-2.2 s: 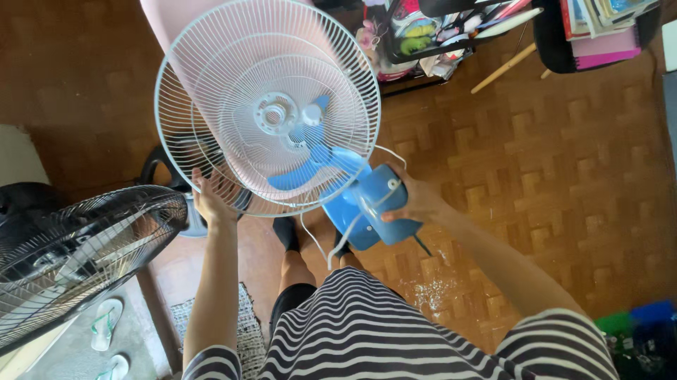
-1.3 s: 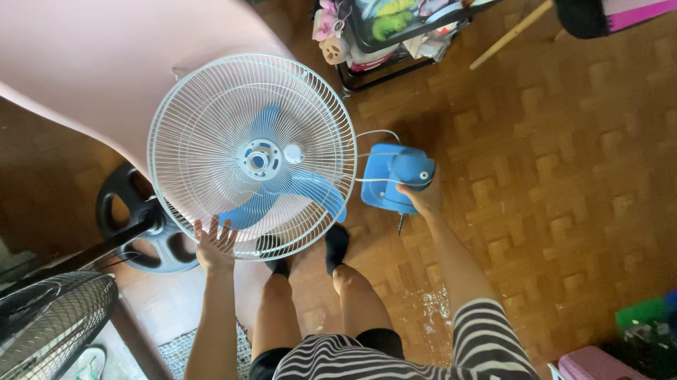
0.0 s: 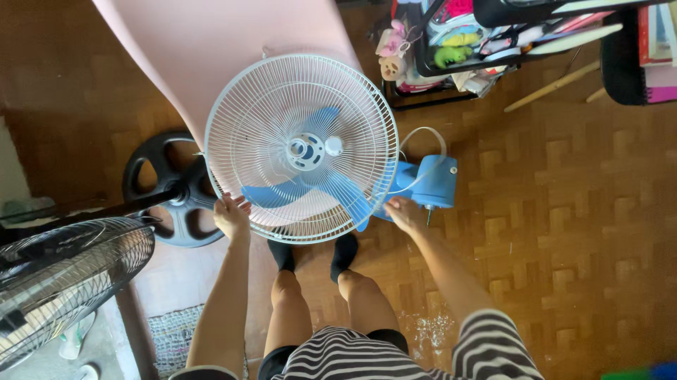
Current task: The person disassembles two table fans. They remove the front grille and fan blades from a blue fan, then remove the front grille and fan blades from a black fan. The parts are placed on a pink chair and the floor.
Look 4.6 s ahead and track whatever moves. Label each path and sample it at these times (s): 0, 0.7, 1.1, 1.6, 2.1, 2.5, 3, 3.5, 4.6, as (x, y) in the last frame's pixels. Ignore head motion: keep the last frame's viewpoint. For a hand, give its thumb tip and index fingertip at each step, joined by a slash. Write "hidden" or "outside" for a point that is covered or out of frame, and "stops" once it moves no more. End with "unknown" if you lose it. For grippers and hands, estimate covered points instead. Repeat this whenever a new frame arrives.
white fan grilles with blue blades: (304, 150) (293, 140) (298, 146) (277, 164) stops
black stand fan: (42, 269) (42, 269) (42, 269) (42, 269) (42, 269) outside outside outside (45, 239)
black front fan grille: (79, 296) (79, 296) (79, 296) (79, 296) (79, 296) (39, 283) outside (46, 274) (97, 258)
grey three-blade propeller: (53, 301) (53, 301) (53, 301) (53, 301) (53, 301) (57, 271) (13, 294) (45, 275) (76, 274)
left hand: (226, 195)/(231, 194) (226, 196)/(228, 192) (244, 200)/(226, 196) (44, 313)/(21, 308) outside outside outside outside outside
right hand: (384, 204)/(385, 207) (381, 169)/(354, 178) (364, 184)/(370, 176) (257, 180)/(255, 160) (31, 272)/(6, 238) (34, 272)/(24, 233) (35, 229)/(22, 194) (197, 150)/(196, 143) (195, 146)/(204, 157)

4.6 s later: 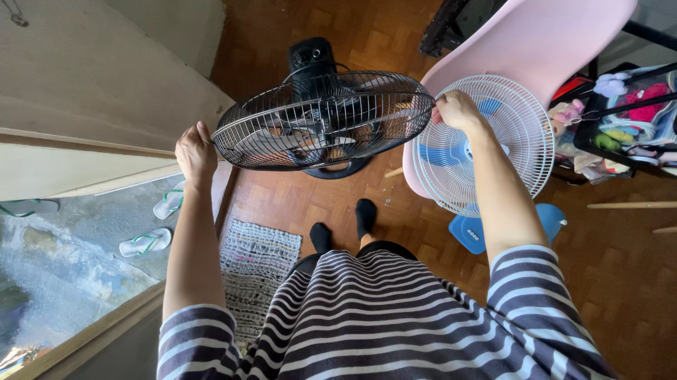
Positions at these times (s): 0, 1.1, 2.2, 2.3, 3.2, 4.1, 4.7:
black stand fan: (319, 100) (319, 93) (315, 78) (317, 79) (310, 97) (314, 95) (325, 95)
black front fan grille: (326, 134) (322, 127) (322, 113) (323, 111) (317, 131) (328, 126) (336, 129)
grey three-blade propeller: (325, 135) (322, 126) (319, 118) (320, 117) (321, 140) (329, 137) (335, 134)
left hand: (199, 120)/(202, 140) (205, 114)/(211, 115) (193, 82)/(186, 79) (171, 100)/(178, 96) (265, 168)/(274, 165) (258, 168)/(261, 168) (216, 169)/(222, 161)
right hand: (444, 98)/(438, 110) (429, 89)/(429, 97) (445, 89)/(447, 89) (443, 109)/(443, 111) (376, 136)/(371, 140) (373, 135)/(365, 137) (451, 107)/(454, 103)

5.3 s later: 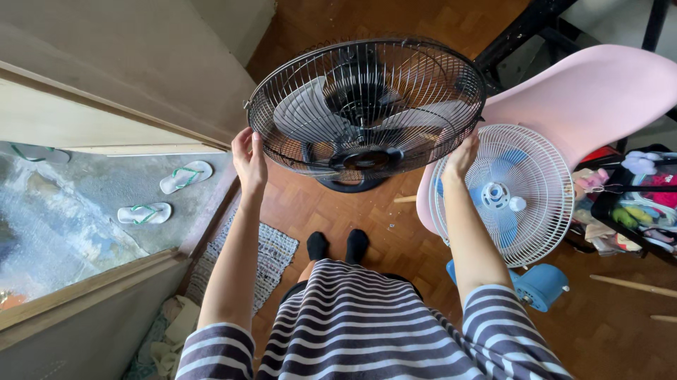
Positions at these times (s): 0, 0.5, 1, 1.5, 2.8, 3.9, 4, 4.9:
black front fan grille: (366, 125) (370, 121) (370, 122) (370, 121) (362, 127) (531, 230) (524, 215) (490, 200)
left hand: (256, 134)/(249, 127) (258, 132)/(249, 125) (260, 127)/(247, 129) (262, 127)/(248, 126) (235, 89)/(235, 93) (519, 172)/(513, 172) (483, 158)/(485, 154) (423, 173)/(422, 152)
right hand: (476, 133)/(472, 128) (480, 133)/(476, 130) (483, 133)/(472, 134) (479, 128)/(466, 130) (469, 142)/(455, 139) (577, 307)/(575, 281) (553, 301)/(569, 280) (518, 262)/(535, 267)

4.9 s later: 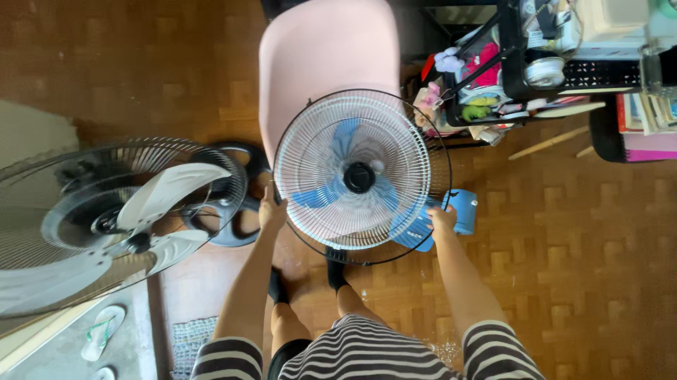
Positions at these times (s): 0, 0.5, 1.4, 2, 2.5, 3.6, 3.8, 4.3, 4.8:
grey three-blade propeller: (129, 242) (129, 242) (114, 247) (115, 249) (117, 246) (117, 247) (123, 240) stops
black blade lock knob: (139, 243) (139, 243) (143, 234) (150, 234) (153, 230) (143, 237) (145, 235) (153, 230) (160, 230)
left hand: (287, 198)/(273, 180) (223, 247)/(222, 241) (92, 271)/(97, 268) (89, 269)/(97, 268) (91, 266)/(96, 265) (90, 266)/(97, 265) (96, 263)/(102, 267) stops
right hand: (424, 208)/(443, 199) (312, 178)/(311, 171) (173, 219)/(193, 208) (178, 217)/(200, 213) (183, 217)/(204, 218) (173, 214)/(194, 220) (188, 208)/(189, 231) (186, 209)/(203, 210) (199, 205)/(200, 223)

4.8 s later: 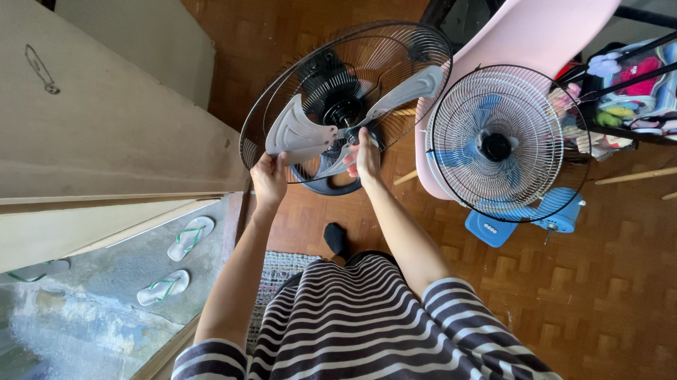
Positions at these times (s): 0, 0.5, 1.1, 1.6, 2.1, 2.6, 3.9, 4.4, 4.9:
black blade lock knob: (354, 136) (355, 135) (355, 135) (358, 134) (359, 134) (353, 134) (359, 136) (353, 138) (384, 144)
left hand: (283, 152)/(282, 157) (284, 152)/(283, 155) (282, 150)/(281, 156) (283, 151)/(282, 154) (283, 151)/(281, 158) (281, 151)/(279, 156) (281, 152)/(279, 158) (279, 153)/(277, 161) (273, 164)/(269, 159)
right hand: (364, 130)/(351, 150) (368, 129)/(353, 149) (364, 134)/(356, 148) (355, 132)/(365, 139) (351, 135)/(365, 137) (356, 132)/(359, 135) (344, 129)/(362, 131) (359, 130)/(349, 152) (385, 141)/(378, 144)

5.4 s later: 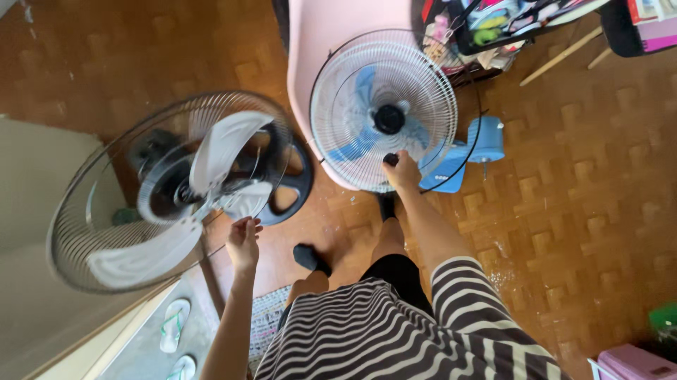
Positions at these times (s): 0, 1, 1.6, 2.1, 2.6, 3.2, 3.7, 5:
grey three-blade propeller: (206, 209) (206, 209) (206, 209) (206, 209) (206, 209) (165, 210) (185, 217) (184, 219)
black blade lock knob: (391, 159) (387, 143) stops
screwdriver: hidden hidden (563, 9) (404, 102) (272, 144) (221, 146) (221, 156) (220, 181)
left hand: (250, 221)/(251, 219) (355, 152)/(355, 151) (371, 125)/(372, 124) (333, 139)/(332, 137) (235, 221)/(235, 217) (166, 235)/(163, 229) (222, 221)/(216, 220) (224, 210)/(212, 209)
right hand: (383, 162)/(398, 154) (530, 42)/(540, 32) (553, 31)/(576, 17) (410, 127)/(413, 121) (289, 164)/(289, 151) (237, 161)/(228, 142) (240, 170)/(221, 148) (233, 175)/(240, 159)

